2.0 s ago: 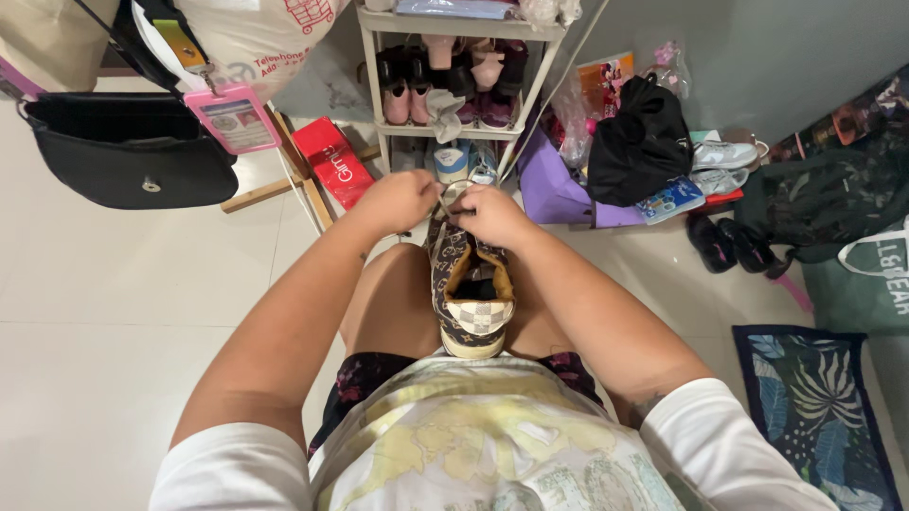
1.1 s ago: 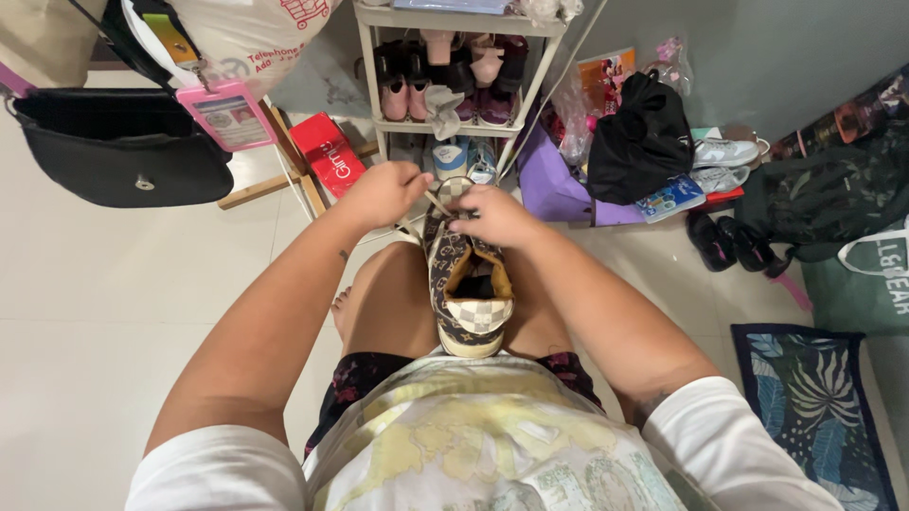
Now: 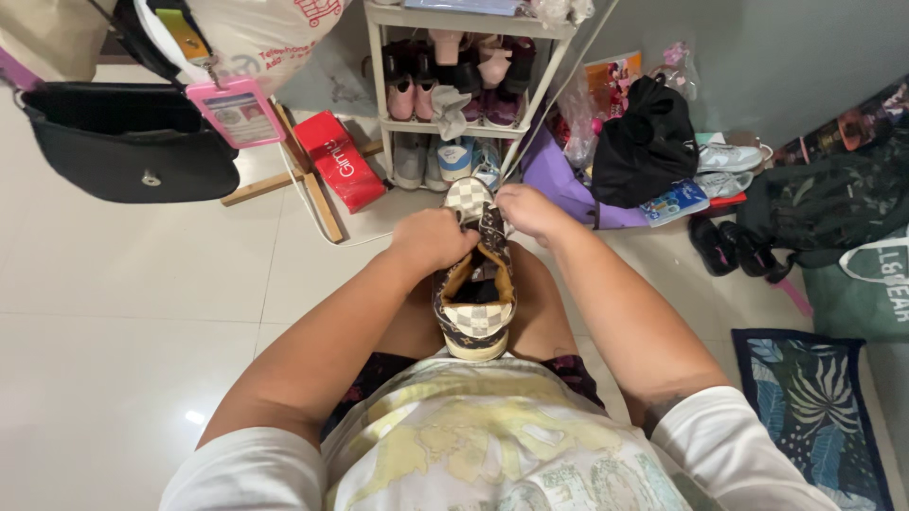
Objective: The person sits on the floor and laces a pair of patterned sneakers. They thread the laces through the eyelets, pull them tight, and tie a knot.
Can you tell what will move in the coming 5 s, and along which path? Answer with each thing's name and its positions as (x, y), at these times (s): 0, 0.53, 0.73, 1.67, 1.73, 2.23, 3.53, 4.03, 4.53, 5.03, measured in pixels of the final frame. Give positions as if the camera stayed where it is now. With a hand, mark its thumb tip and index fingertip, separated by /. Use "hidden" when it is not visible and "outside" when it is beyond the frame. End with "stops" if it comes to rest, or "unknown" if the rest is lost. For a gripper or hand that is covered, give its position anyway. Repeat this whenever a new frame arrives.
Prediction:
cream shoelace: (487, 210) (445, 201) (439, 204) (487, 209) (491, 210) (524, 178) (491, 142) (484, 193) (486, 192) (489, 172)
left hand: (472, 234)/(444, 227) (419, 187)/(425, 196) (426, 184)/(431, 202) (430, 183)/(420, 209) (430, 181)/(420, 203) (426, 152)/(421, 172) (380, 153)/(367, 124) (438, 189)/(449, 173) (480, 204)/(485, 169) (464, 172)/(474, 180)
right hand: (494, 200)/(491, 209) (478, 237)/(472, 207) (476, 233)/(474, 205) (494, 217)/(487, 203) (494, 217)/(490, 208) (545, 168)/(538, 171) (516, 173)/(505, 176) (501, 202)/(499, 198) (490, 196)/(491, 203) (509, 156)/(496, 144)

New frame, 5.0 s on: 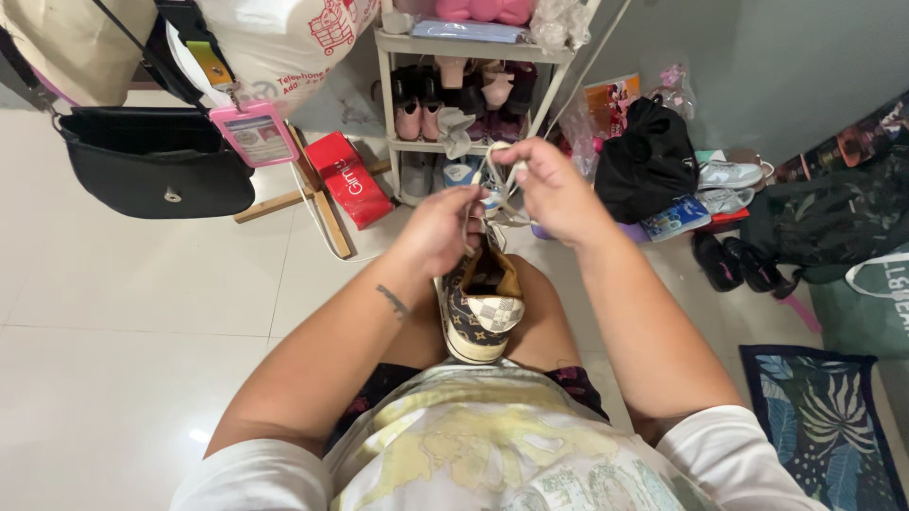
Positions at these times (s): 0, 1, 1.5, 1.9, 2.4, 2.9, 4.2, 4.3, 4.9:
cream shoelace: (494, 187) (473, 198) (480, 203) (483, 203) (492, 165) (532, 143) (503, 178) stops
left hand: (470, 188)/(480, 196) (465, 159)/(478, 172) (471, 177)/(477, 181) (485, 173)/(494, 169) (483, 181)/(485, 195) (461, 189)/(459, 201) (504, 163)/(503, 175) (504, 162)/(502, 175) (502, 150)/(500, 163)
right hand: (514, 172)/(501, 161) (487, 209)/(492, 191) (495, 168)/(489, 158) (484, 164)/(483, 155) (520, 128)/(512, 127) (745, 48)/(733, 51) (536, 177)/(530, 179) (541, 179)/(535, 181) (493, 219)/(486, 216)

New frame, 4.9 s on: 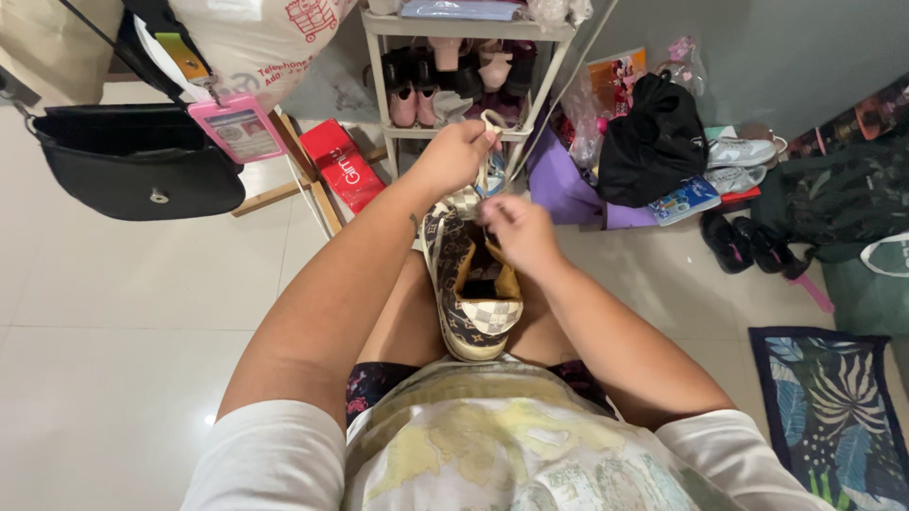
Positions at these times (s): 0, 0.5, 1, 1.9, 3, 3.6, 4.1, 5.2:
cream shoelace: (491, 168) (490, 171) (490, 155) (515, 128) (509, 148) (495, 144) (476, 198) (500, 162)
left hand: (493, 137)/(493, 150) (494, 122)/(494, 136) (490, 87)/(496, 104) (499, 122)/(508, 137) (501, 108)/(510, 121) (475, 95)/(484, 108) (462, 214)/(473, 193) (499, 176)/(497, 174)
right hand: (487, 208)/(480, 206) (479, 263)/(475, 260) (476, 271)/(459, 257) (585, 98)/(576, 102) (466, 239)/(490, 224) (486, 249)/(490, 251) (489, 253)/(492, 255) (487, 261)/(485, 252)

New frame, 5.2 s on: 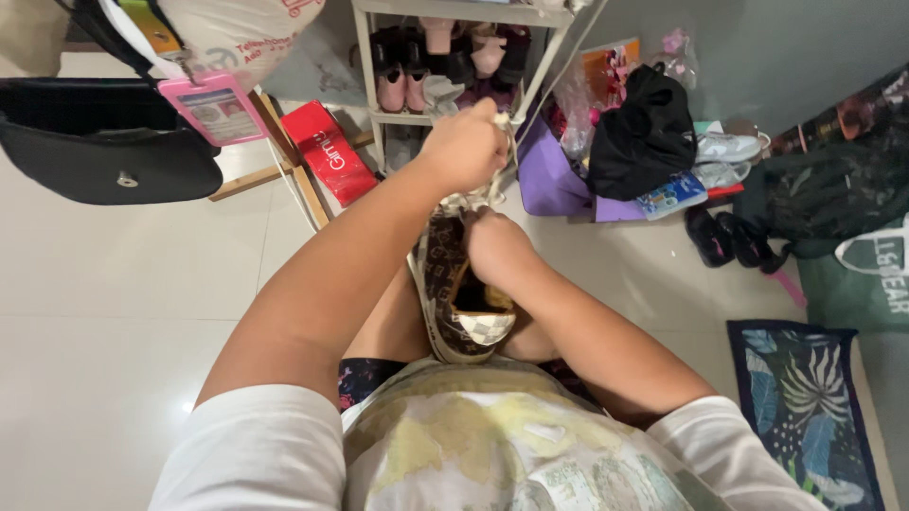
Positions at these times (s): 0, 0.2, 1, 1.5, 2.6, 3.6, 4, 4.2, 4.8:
cream shoelace: (501, 149) (508, 141) (499, 127) (483, 161) (489, 140) (496, 147) (506, 146) (515, 115) (525, 190)
left hand: (499, 163)/(497, 161) (498, 169)/(494, 164) (536, 22)/(540, 31) (556, 81)/(561, 90) (503, 56)/(514, 39) (517, 78)/(529, 58) (506, 85)/(530, 71) (490, 72)/(519, 58) (391, 22)/(393, 31)
right hand: (483, 250)/(482, 241) (492, 253)/(491, 249) (486, 245)/(487, 242) (578, 150)/(569, 140) (501, 250)/(496, 229) (481, 270)/(476, 221) (488, 225)/(500, 204) (476, 178)/(476, 161) (619, 72)/(609, 83)

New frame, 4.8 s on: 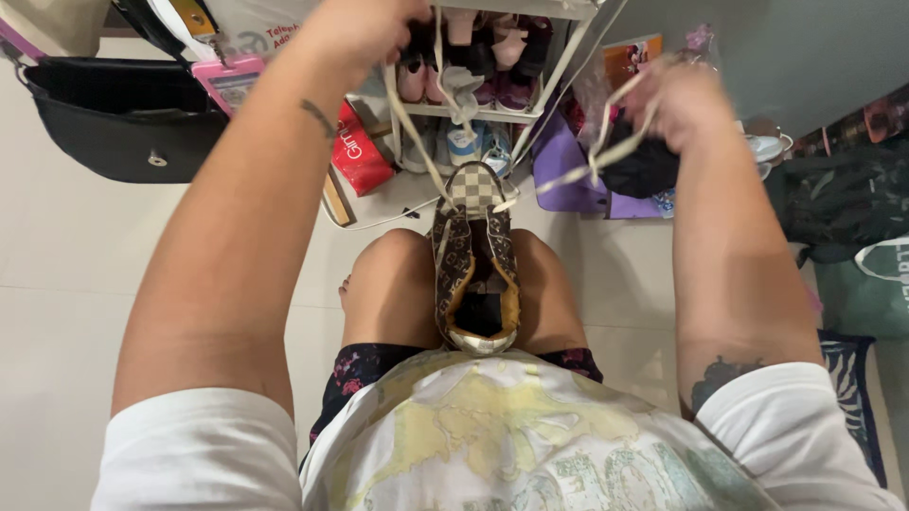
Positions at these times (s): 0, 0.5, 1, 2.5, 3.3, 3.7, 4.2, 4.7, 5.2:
cream shoelace: (547, 185) (511, 128) (494, 159) (515, 215) (530, 216) (600, 234) (500, 220) (552, 241) (529, 211)
left hand: (427, 12)/(429, 22) (487, 123)/(502, 121) (414, 184)/(416, 154) (504, 217)/(496, 218) (494, 248)/(479, 195) (488, 251)/(443, 181) (484, 250)/(457, 179) (486, 248)/(459, 179) (484, 247)/(469, 188)
right hand: (645, 71)/(635, 83) (533, 139)/(523, 129) (566, 114)/(559, 106) (524, 229)/(518, 220) (562, 209)/(560, 206) (710, 230)/(698, 229) (527, 239)/(529, 228) (595, 257)/(588, 253) (542, 210)/(542, 210)

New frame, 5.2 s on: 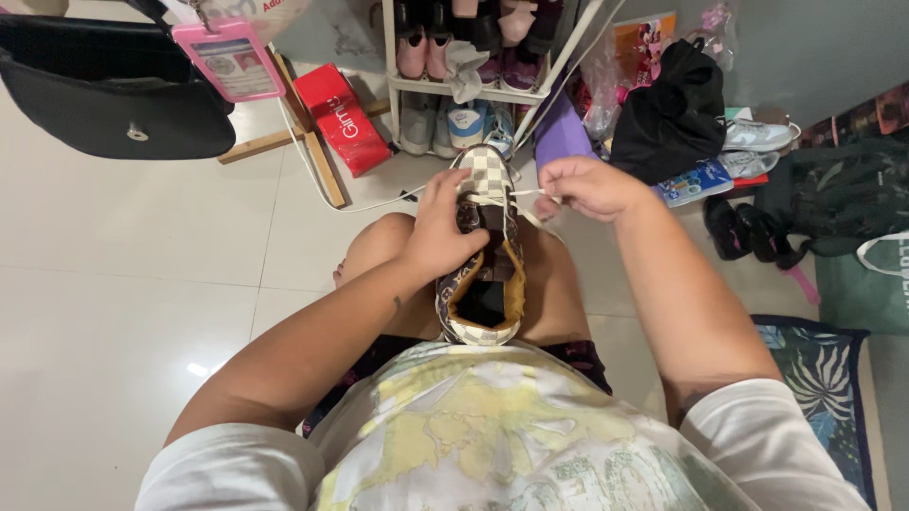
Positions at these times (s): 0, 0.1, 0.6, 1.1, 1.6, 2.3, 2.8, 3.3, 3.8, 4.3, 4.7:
cream shoelace: (528, 193) (528, 188) (607, 137) (579, 178) (550, 145) (516, 160) (561, 167) (538, 136) (557, 163) (550, 169) (524, 181)
left hand: (480, 232)/(466, 168) (487, 224)/(479, 168) (522, 176)/(517, 174) (548, 168)/(580, 128) (529, 125)/(531, 126) (521, 151)/(505, 147) (520, 156)/(495, 153) (527, 160)/(503, 156) (532, 159)/(519, 143) (546, 166)/(540, 156) (528, 158)/(510, 156)
right hand: (542, 192)/(542, 192) (551, 183)/(550, 178) (811, 78)/(819, 60) (577, 159)/(570, 140) (580, 166)/(582, 173) (527, 166)/(527, 123) (605, 112)/(602, 98) (573, 160)/(559, 125) (566, 118)/(576, 104) (608, 112)/(621, 89) (527, 157)/(527, 145)

